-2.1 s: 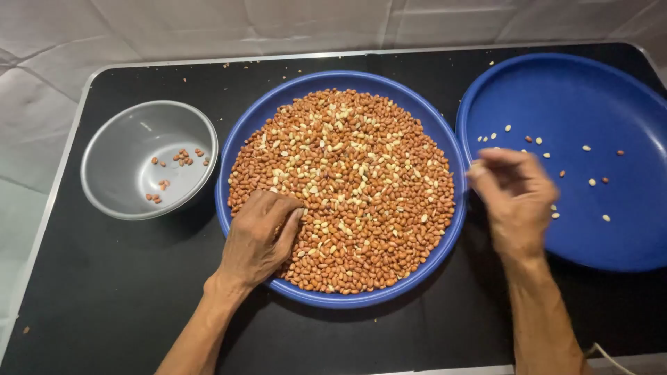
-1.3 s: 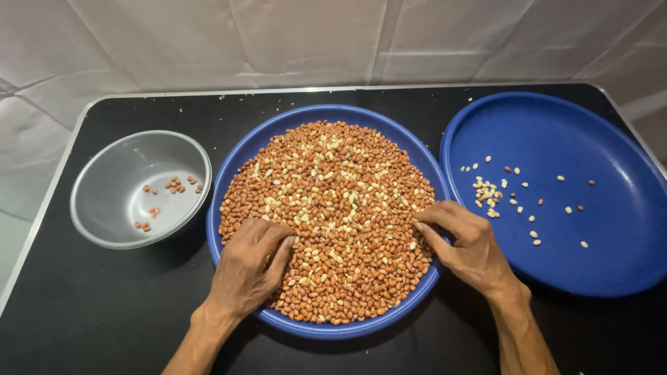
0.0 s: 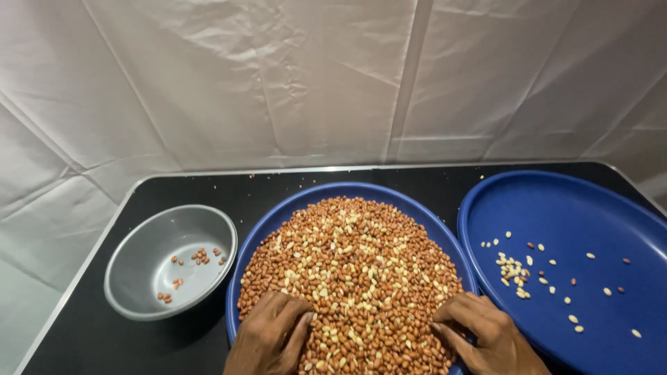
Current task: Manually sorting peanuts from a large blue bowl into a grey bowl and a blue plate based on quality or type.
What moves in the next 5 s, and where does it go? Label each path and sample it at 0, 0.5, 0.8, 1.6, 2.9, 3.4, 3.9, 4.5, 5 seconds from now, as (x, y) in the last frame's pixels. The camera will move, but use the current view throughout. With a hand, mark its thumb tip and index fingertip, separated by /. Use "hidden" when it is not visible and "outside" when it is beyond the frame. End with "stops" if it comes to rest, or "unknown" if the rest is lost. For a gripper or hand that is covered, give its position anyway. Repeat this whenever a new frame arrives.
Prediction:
pale skinless peanut: hidden hidden hidden hidden hidden (378, 324) (398, 310) hidden hidden
right hand: (433, 329)/(437, 327) (419, 335)/(414, 320) (421, 331)/(420, 319) (524, 273)/(530, 255) (356, 338)/(355, 342) (376, 330)/(372, 315) (398, 314)/(400, 300) (489, 255)/(485, 251) (345, 367)/(340, 358)

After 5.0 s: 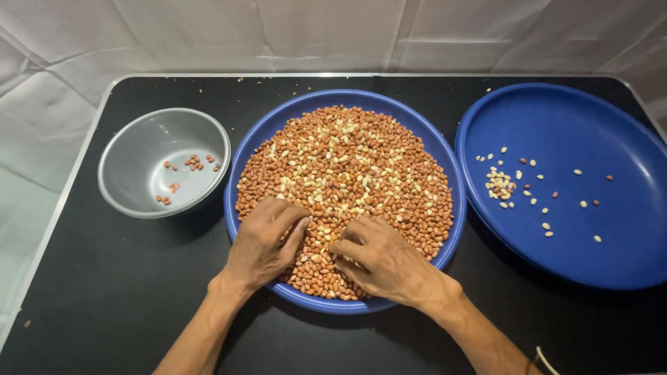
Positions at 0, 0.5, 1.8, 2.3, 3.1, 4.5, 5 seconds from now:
light tan peanut: hidden hidden (355, 235) (420, 182) hidden hidden hidden
left hand: (306, 222)/(309, 218) (307, 221)/(309, 219) (308, 222)/(314, 219) (310, 225)/(314, 223) (321, 242)/(321, 243) (346, 260)/(343, 254) (349, 264)/(352, 260)
right hand: (339, 263)/(335, 255) (337, 259)/(338, 258) (363, 237)/(360, 227) (419, 185)/(424, 180) (364, 231)/(359, 227) stops

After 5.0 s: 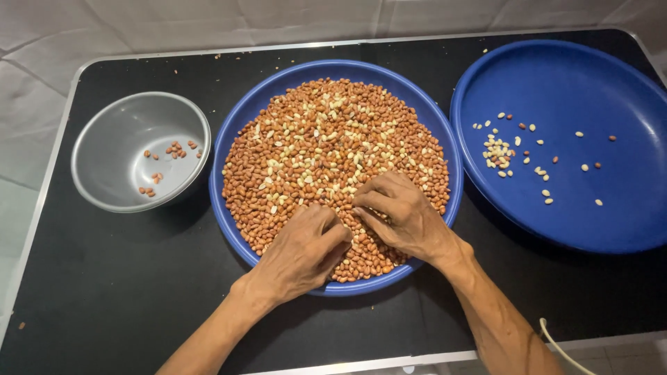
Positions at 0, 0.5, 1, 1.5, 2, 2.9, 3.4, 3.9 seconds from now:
left hand: (343, 246)/(345, 243) (208, 170)/(219, 162) (269, 206)/(281, 197) (357, 245)/(352, 243) (340, 237)/(339, 238) (150, 167)/(147, 150) (326, 250)/(323, 250) (326, 242)/(323, 244)
right hand: (356, 209)/(352, 207) (356, 207)/(351, 206) (354, 208)/(348, 207) (354, 208)/(351, 206) (355, 213)/(355, 207) (351, 213)/(351, 206) (343, 228)/(343, 218) (359, 210)/(357, 204)

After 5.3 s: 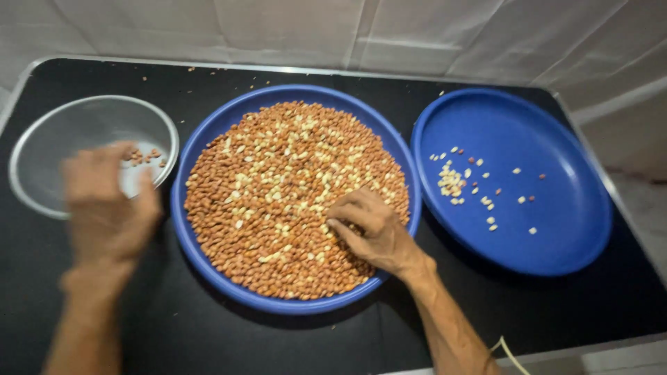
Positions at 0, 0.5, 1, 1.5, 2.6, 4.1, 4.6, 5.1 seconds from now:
left hand: (145, 173)/(136, 149) (297, 256)/(300, 255) (285, 248)/(292, 246) (269, 237)/(273, 232) (289, 236)/(290, 233) (278, 225)/(282, 220) stops
right hand: (328, 222)/(328, 219) (330, 220)/(327, 219) (330, 218)/(325, 215) (339, 215)/(332, 211) (337, 218)/(332, 215) (462, 168)/(462, 166) (353, 221)/(344, 216) (368, 206)/(358, 200)

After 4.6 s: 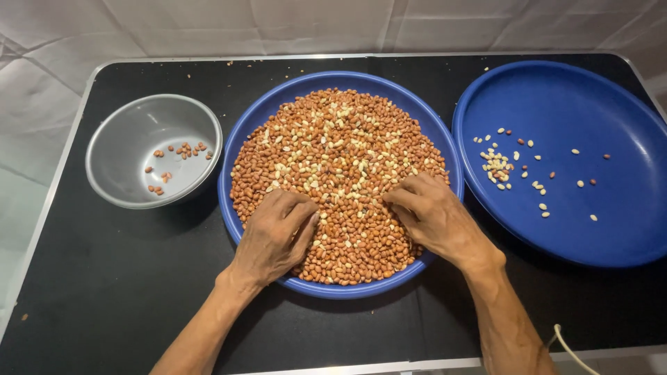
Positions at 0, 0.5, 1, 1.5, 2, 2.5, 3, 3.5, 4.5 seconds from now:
right hand: (391, 210)/(382, 205) (407, 194)/(396, 189) (394, 198)/(395, 195) (409, 185)/(405, 180) (403, 190)/(406, 190) (467, 156)/(473, 143) (363, 240)/(364, 238) (352, 246)/(351, 249) (358, 226)/(350, 224)

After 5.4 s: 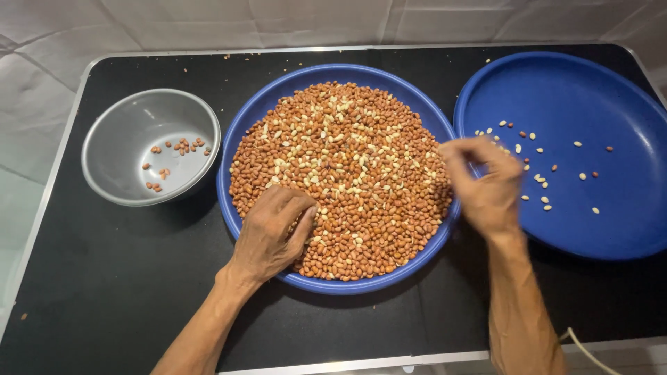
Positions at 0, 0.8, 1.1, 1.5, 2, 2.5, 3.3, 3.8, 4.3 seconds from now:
left hand: (315, 209)/(318, 208) (315, 211)/(316, 208) (314, 210)/(317, 208) (315, 210)/(316, 208) (314, 210)/(317, 208) (312, 211)/(314, 205) (315, 222)/(321, 217) (326, 239)/(332, 232) (285, 204)/(293, 195)
right hand: (445, 148)/(441, 149) (360, 248)/(356, 245) (355, 244)/(355, 244) (354, 243)/(357, 244) (362, 230)/(358, 227) (509, 150)/(508, 146) (356, 219)/(354, 218) stops

